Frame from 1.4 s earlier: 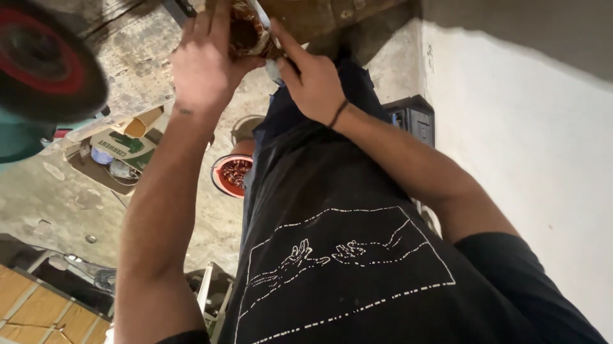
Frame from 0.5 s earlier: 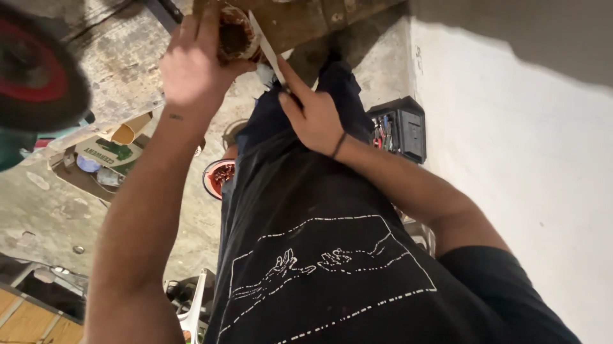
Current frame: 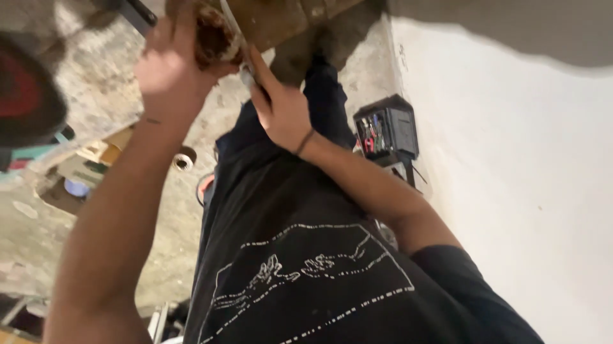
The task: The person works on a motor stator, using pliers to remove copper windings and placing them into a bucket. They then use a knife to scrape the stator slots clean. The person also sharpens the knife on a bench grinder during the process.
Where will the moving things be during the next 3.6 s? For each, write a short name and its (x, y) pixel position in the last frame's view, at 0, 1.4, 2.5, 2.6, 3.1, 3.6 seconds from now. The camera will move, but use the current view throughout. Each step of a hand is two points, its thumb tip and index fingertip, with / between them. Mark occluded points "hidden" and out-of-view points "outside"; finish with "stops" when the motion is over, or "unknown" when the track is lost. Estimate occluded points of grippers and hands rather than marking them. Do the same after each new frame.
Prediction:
copper winding coil: (215, 36) (211, 37) (202, 41) (202, 41) (198, 33) (198, 29)
knife with dark handle: (240, 44) (285, 62) hidden hidden hidden hidden
left hand: (233, 72)/(192, 5) (224, 64)/(189, 14) (214, 110)/(194, 98) (206, 101)/(180, 83) (189, 73)/(183, 47) (222, 77)/(197, 46)
right hand: (254, 90)/(258, 48) (294, 102)/(298, 66) unknown

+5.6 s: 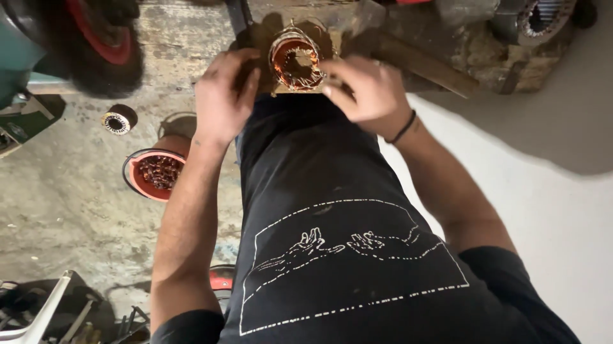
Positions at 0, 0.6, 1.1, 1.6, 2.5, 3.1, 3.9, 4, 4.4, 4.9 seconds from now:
copper winding coil: (297, 60) (298, 60) (300, 55) (308, 57) (292, 46) (293, 53) (279, 36) (275, 38) (276, 39) (279, 48)
tangled white binding string: (291, 35) (302, 36) (300, 33) (308, 41) (311, 42) (291, 45) (269, 29) (263, 33) (243, 38) (255, 34)
left hand: (254, 69)/(254, 51) (287, 50)/(282, 30) (278, 47)/(274, 24) (285, 42)/(298, 33) (240, 18)/(250, 27) (256, 23)/(259, 36) (246, 30)/(237, 25) (246, 33)/(238, 23) (215, 31)/(217, 17) (258, 51)/(238, 20)
right hand: (324, 84)/(322, 62) (307, 57)/(319, 32) (307, 44)/(318, 28) (316, 43)/(327, 23) (328, 49)/(333, 29) (311, 48)/(314, 27) (294, 42)/(280, 2) (273, 55)/outside (272, 54)/(260, 9) (267, 26)/(267, 16)

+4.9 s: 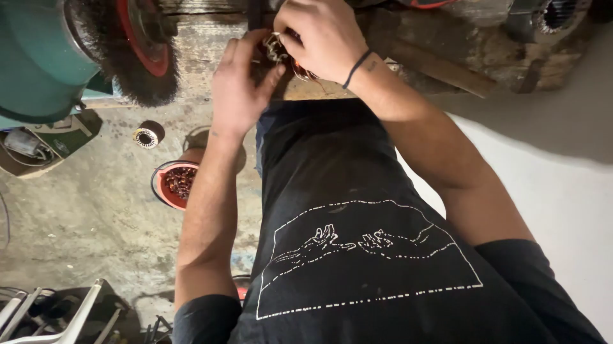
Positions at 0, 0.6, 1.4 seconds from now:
copper winding coil: (297, 57) (312, 57) (298, 61)
left hand: (278, 61)/(260, 34) (260, 51)/(259, 35) (271, 65)/(272, 57)
right hand: (286, 39)/(286, 30) (305, 34)/(302, 20) (284, 60)/(280, 44)

